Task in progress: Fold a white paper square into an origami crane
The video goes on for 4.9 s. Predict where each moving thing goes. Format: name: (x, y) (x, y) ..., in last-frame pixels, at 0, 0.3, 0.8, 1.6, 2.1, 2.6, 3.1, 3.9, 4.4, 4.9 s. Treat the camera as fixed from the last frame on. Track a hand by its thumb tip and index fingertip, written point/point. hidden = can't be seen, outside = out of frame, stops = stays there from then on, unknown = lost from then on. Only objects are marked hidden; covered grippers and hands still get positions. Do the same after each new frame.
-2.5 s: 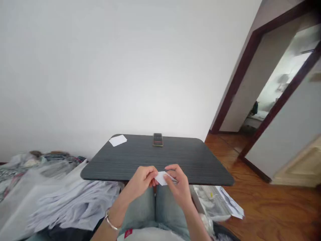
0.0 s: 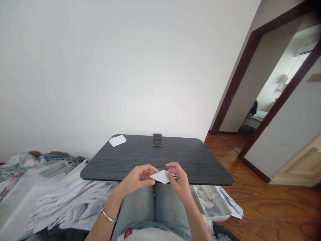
folded white origami paper: (161, 177) (163, 173) (165, 167) stops
left hand: (156, 182)/(160, 174) (159, 177)/(160, 177) (161, 173)/(163, 174) (161, 172)/(162, 176) (162, 173)/(162, 177) (161, 172)/(160, 174) (162, 171)/(158, 173) (162, 168)/(164, 169) stops
right hand: (166, 172)/(166, 167) (168, 171)/(167, 168) (164, 175)/(165, 174) (164, 175)/(165, 171) (165, 175)/(165, 174) (167, 170)/(168, 173) stops

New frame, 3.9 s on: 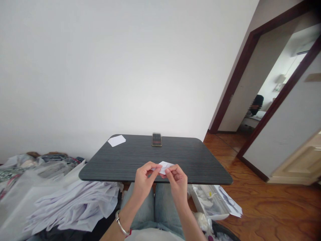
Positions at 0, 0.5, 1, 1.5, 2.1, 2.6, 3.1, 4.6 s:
left hand: (161, 168)/(163, 169) (161, 169)/(162, 170) (162, 168)/(161, 169) (163, 168)/(162, 168) (164, 168)/(163, 167) (158, 166)/(158, 164) stops
right hand: (166, 169)/(167, 173) (166, 169)/(166, 174) (165, 169)/(166, 173) (168, 168)/(168, 169) (165, 169)/(169, 166) (168, 168)/(173, 164) stops

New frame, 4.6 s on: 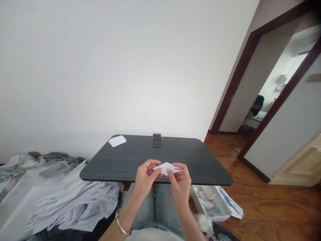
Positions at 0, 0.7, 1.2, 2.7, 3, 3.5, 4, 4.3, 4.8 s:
folded white origami paper: (167, 168) (167, 167) (164, 168) (162, 170) (162, 170) (163, 170) (162, 171) stops
left hand: (164, 168)/(161, 165) (158, 167)/(155, 151) (165, 172)/(163, 159) (161, 171)/(159, 162) (161, 170)/(158, 161) (161, 173)/(160, 160) (156, 174)/(157, 156) (162, 173)/(162, 164) (161, 171)/(160, 177)
right hand: (169, 169)/(173, 166) (170, 167)/(174, 163) (166, 169)/(170, 164) (162, 172)/(163, 163) (164, 172)/(165, 163) (165, 169)/(166, 162) (165, 169)/(166, 162) (163, 171)/(164, 163) (162, 171)/(163, 175)

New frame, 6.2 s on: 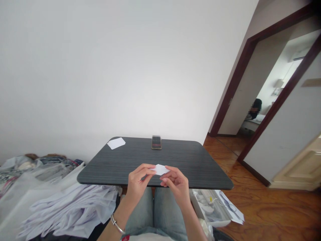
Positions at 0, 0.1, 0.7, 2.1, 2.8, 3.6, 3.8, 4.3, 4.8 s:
left hand: (154, 172)/(157, 176) (155, 174)/(158, 177) (159, 175)/(158, 175) (157, 171)/(154, 174) (159, 172)/(155, 174) (152, 166)/(153, 166) (155, 169)/(155, 169) (156, 168)/(154, 169) (157, 173)/(157, 174)
right hand: (164, 178)/(165, 168) (164, 178)/(163, 171) (165, 178)/(165, 179) (166, 172)/(166, 176) stops

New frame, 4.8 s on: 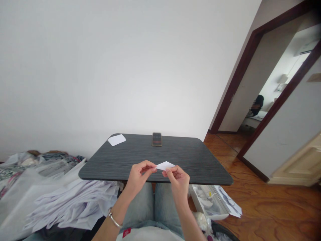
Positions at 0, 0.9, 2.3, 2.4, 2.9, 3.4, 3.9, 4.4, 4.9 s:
left hand: (157, 169)/(157, 169) (154, 168)/(155, 168) (153, 163)/(155, 163) (154, 164)/(157, 163) (162, 170)/(158, 169) stops
right hand: (166, 168)/(167, 173) (165, 168)/(167, 173) (166, 168)/(167, 174) (166, 169)/(167, 174) (164, 170)/(165, 174) (164, 169)/(165, 174) (163, 168)/(166, 173) (166, 167)/(170, 167) (165, 169)/(168, 167)

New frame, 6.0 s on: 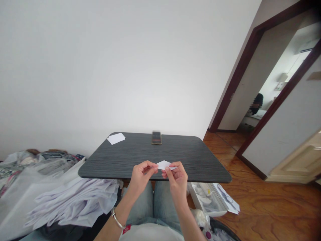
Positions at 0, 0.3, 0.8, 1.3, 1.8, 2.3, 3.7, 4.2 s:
folded white origami paper: (164, 165) (164, 165) (163, 166) (162, 165) (160, 166) (157, 162) (159, 170) (160, 172)
left hand: (157, 168)/(158, 168) (157, 168)/(157, 168) (157, 167)/(158, 167) (160, 168)/(160, 162) (161, 169)/(161, 164) (159, 165)/(157, 159) (154, 168)/(154, 167) (155, 171)/(153, 169)
right hand: (166, 166)/(170, 167) (166, 166)/(169, 168) (165, 167)/(169, 168) (166, 166)/(169, 168) (163, 167)/(167, 167) (169, 165)/(172, 165) (158, 171)/(159, 170) (160, 170)/(161, 171)

